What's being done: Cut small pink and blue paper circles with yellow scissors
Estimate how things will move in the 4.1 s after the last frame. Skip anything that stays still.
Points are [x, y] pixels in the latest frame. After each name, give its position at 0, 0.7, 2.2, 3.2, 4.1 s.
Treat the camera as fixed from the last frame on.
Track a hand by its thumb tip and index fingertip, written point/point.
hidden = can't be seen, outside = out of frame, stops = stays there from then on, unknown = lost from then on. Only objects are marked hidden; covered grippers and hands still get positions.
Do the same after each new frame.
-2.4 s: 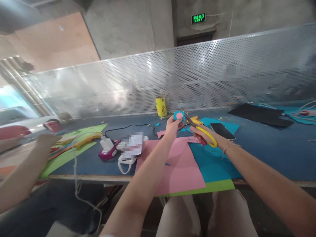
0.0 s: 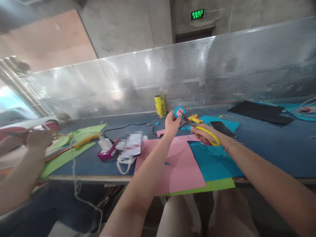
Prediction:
blue and pink paper circles: [179, 112] [180, 111] [180, 112] [178, 112] [171, 114]
left hand: [182, 115]/[179, 117] [184, 116]/[178, 117] [185, 115]/[180, 117] [182, 115]/[177, 117] [175, 115]/[172, 117]

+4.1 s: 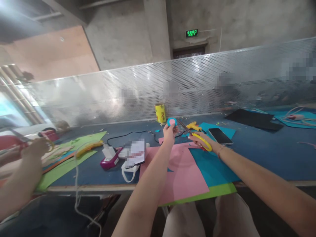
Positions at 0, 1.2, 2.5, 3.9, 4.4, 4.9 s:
yellow and red handled scissors: [194, 136] [202, 133] [199, 137] stops
blue and pink paper circles: [172, 122] [177, 129] [177, 123] [181, 122] stops
left hand: [176, 123]/[173, 124] [181, 129]/[177, 128] [180, 124]/[177, 125] [183, 125]/[180, 126] stops
right hand: [186, 137]/[192, 139] [194, 133]/[198, 139] [194, 137]/[196, 138] stops

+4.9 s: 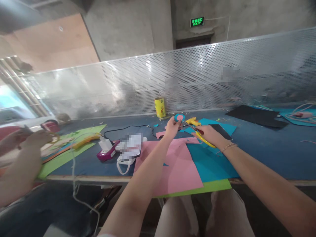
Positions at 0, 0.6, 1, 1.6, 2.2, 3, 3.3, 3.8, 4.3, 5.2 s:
yellow and red handled scissors: [197, 132] [198, 132] [198, 131] [199, 131] [199, 131] [199, 131] [199, 131] [199, 131] [200, 128] [203, 123]
blue and pink paper circles: [180, 118] [180, 117] [180, 117] [180, 116] [179, 117] [180, 117] [180, 116] [180, 117] [179, 116] [189, 122]
left hand: [182, 120]/[181, 120] [184, 119]/[181, 120] [185, 118]/[181, 119] [184, 119]/[182, 119] [184, 118]/[181, 119] [185, 118]/[182, 119] [185, 119]/[182, 119] [185, 119]/[182, 120] [184, 118]/[181, 118] [194, 125]/[190, 124]

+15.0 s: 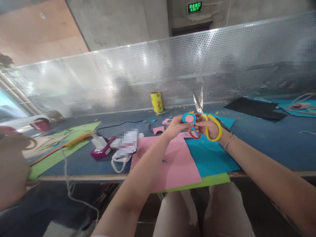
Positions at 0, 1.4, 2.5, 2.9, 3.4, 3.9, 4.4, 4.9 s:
left hand: [196, 126]/[192, 125] [194, 122]/[191, 122] [194, 122]/[191, 122] [194, 121]/[192, 120] [193, 120]/[192, 120] [194, 120]/[192, 120] [194, 120]/[193, 120] [192, 117]/[189, 118]

